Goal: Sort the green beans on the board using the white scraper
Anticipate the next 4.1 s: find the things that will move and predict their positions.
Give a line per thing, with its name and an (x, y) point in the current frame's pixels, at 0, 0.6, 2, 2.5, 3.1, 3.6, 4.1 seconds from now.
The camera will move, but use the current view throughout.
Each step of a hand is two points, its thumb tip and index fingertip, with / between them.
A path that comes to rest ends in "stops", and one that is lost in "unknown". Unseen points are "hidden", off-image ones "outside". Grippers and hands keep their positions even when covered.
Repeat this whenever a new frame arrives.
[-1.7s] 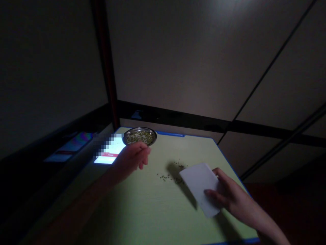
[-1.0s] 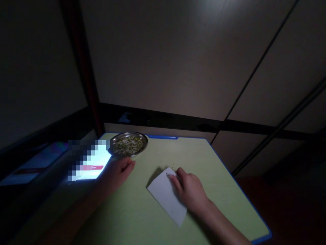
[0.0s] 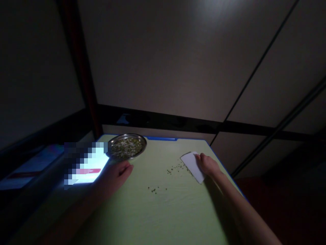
white plastic scraper: (194, 166) (206, 167) (196, 168) (194, 166) (202, 167) (161, 148) (176, 149)
right hand: (197, 155)/(200, 160) (209, 157)/(211, 161) (201, 158)/(202, 164) (201, 155)/(202, 161) (208, 157)/(208, 164) (169, 141)/(169, 141) (181, 143)/(182, 143)

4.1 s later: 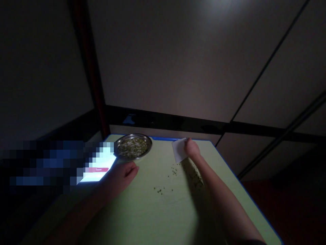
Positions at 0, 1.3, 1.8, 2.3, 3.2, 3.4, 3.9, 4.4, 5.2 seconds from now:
white plastic scraper: (180, 150) (226, 151) (213, 163) (205, 187) (215, 204) (224, 218) (204, 203) (195, 185) (214, 199)
right hand: (186, 144)/(187, 144) (232, 147)/(230, 144) (217, 167)/(208, 161) (218, 200)/(202, 186) (230, 212)/(217, 207) (237, 222)/(225, 219) (213, 203)/(208, 209) (205, 186)/(203, 191) (223, 201)/(223, 206)

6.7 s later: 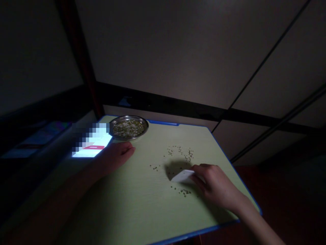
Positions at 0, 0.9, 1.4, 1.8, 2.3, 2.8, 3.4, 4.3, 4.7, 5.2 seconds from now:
white plastic scraper: (183, 176) (189, 176) (186, 185) (187, 173) (195, 183) (196, 189) (191, 188) (197, 181) (191, 179) (191, 184)
right hand: (196, 179)/(193, 181) (201, 181)/(194, 182) (197, 188)/(193, 192) (199, 178)/(196, 181) (205, 186)/(200, 187) (208, 193)/(202, 196) (204, 191)/(197, 191) (210, 186)/(202, 186) (204, 184)/(199, 186) (204, 188)/(198, 190)

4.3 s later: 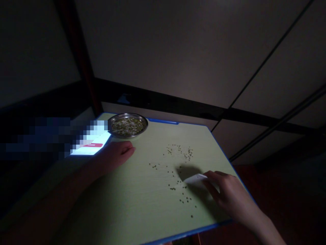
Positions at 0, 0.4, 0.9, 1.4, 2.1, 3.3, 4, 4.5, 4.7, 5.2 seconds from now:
white plastic scraper: (196, 180) (190, 178) (190, 183) (195, 183) (201, 193) (202, 189) (203, 187) (198, 186) (201, 189) (194, 194)
right hand: (209, 185)/(202, 184) (204, 183)/(198, 184) (204, 187)/(198, 189) (209, 189)/(201, 190) (214, 196)/(204, 196) (215, 192)/(207, 192) (215, 191)/(210, 193) (213, 192)/(203, 191) (214, 193)/(203, 190) (210, 197)/(198, 195)

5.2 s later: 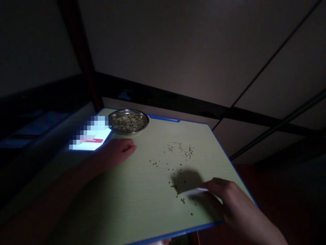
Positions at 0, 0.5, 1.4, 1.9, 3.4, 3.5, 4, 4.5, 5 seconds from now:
white plastic scraper: (194, 193) (195, 187) (199, 155) (185, 160) (204, 185) (204, 187) (205, 194) (202, 181) (196, 171)
right hand: (209, 196)/(197, 193) (208, 189)/(202, 190) (199, 152)/(202, 155) (187, 157)/(189, 158) (211, 184)/(210, 190) (211, 185)/(210, 191) (213, 192)/(209, 199) (211, 182)/(208, 186) (205, 173)/(205, 176)

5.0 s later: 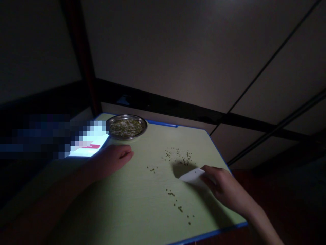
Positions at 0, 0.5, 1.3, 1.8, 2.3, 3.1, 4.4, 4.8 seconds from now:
white plastic scraper: (195, 178) (173, 196) (190, 199) (178, 217) (179, 224) (209, 161) (185, 153) (192, 151)
right hand: (204, 179)/(204, 182) (185, 201)/(170, 208) (192, 195)/(191, 195) (177, 212)/(176, 209) (180, 222)/(180, 219) (211, 153)/(211, 149) (189, 145)/(189, 140) (195, 145)/(195, 140)

